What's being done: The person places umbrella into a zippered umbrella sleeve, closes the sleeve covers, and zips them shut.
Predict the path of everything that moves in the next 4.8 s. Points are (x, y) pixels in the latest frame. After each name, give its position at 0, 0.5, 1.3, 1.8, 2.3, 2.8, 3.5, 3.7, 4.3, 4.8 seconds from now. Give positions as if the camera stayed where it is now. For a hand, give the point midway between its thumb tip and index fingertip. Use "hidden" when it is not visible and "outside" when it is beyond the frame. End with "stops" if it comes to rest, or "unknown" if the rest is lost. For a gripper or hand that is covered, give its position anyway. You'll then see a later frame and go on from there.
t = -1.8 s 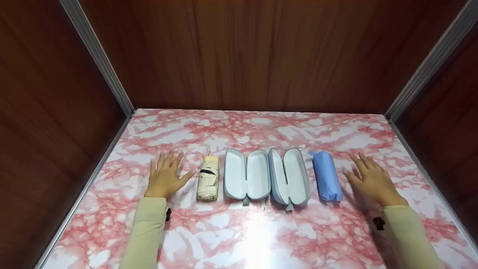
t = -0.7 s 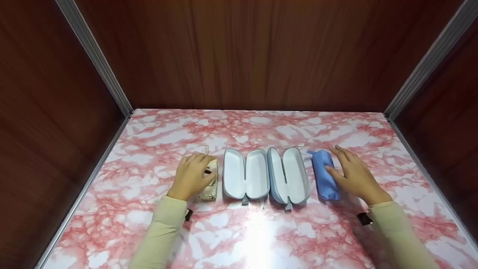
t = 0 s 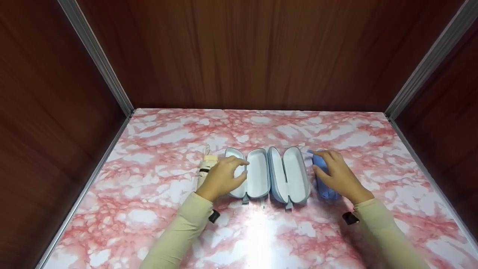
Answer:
left hand: (251, 165) (267, 170) (281, 170) (289, 168) (292, 163) stops
right hand: (316, 158) (308, 160) (307, 161) (309, 163) (310, 163) (310, 164) (328, 156) (331, 160) (329, 161) (331, 158)

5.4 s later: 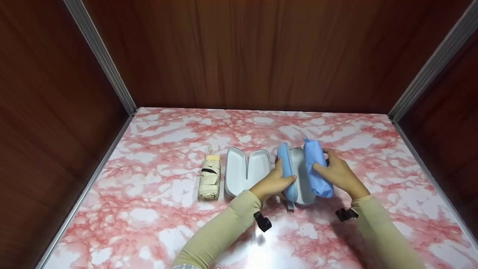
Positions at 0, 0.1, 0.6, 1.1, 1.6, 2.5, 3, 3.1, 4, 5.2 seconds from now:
blue folded umbrella: (318, 169) (316, 169) (306, 172) (305, 174) (304, 175) (308, 177) hidden hidden hidden hidden
left hand: (292, 163) (291, 163) (291, 163) (292, 162) (292, 161) (302, 162) (303, 166) (303, 167) (308, 169) (309, 170)
right hand: (320, 154) (318, 154) (308, 157) (308, 158) (307, 161) (316, 159) (314, 161) (315, 162) (315, 164) (309, 165)

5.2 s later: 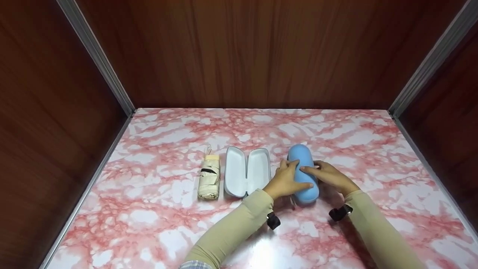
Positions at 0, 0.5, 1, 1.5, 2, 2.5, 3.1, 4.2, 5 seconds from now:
blue zippered umbrella case: (303, 174) (304, 173) (303, 163) (305, 158) (305, 154) (305, 154) (304, 153) (301, 153) (300, 153)
left hand: (309, 168) (302, 166) (311, 168) (306, 164) (298, 162) (290, 156) (287, 152) stops
right hand: (309, 163) (312, 159) (313, 153) (317, 148) (321, 148) (326, 146) (329, 151) (324, 152) (314, 158)

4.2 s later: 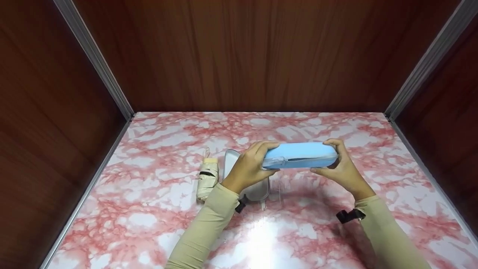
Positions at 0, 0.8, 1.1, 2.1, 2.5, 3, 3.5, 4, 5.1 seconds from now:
blue zippered umbrella case: (299, 155) (297, 155) (298, 154) (297, 152) (296, 150) (295, 150) (293, 151) (289, 152) (285, 151)
left hand: (282, 155) (281, 154) (283, 153) (281, 152) (280, 151) (280, 151) (278, 151) (275, 152) (269, 151)
right hand: (321, 154) (311, 160) (302, 161) (291, 157) (295, 156) (298, 156) (303, 155) (305, 156) (318, 154)

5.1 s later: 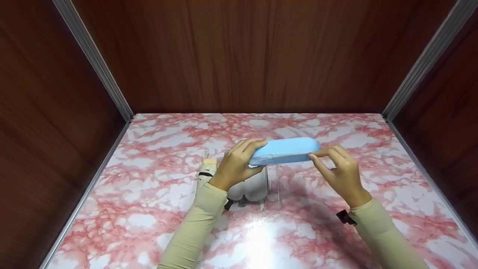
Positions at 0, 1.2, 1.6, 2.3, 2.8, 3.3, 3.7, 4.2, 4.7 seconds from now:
left hand: (268, 151) (266, 151) (265, 151) (266, 152) (269, 155) (272, 153) (282, 156) stops
right hand: (316, 154) (324, 150) (324, 149) (319, 150) (310, 155) (308, 157) (296, 159) (291, 158) (291, 158)

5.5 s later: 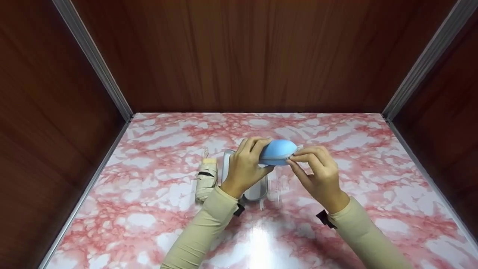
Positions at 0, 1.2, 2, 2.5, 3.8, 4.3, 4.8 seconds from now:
right hand: (295, 157) (301, 154) (300, 154) (302, 153) (302, 151) stops

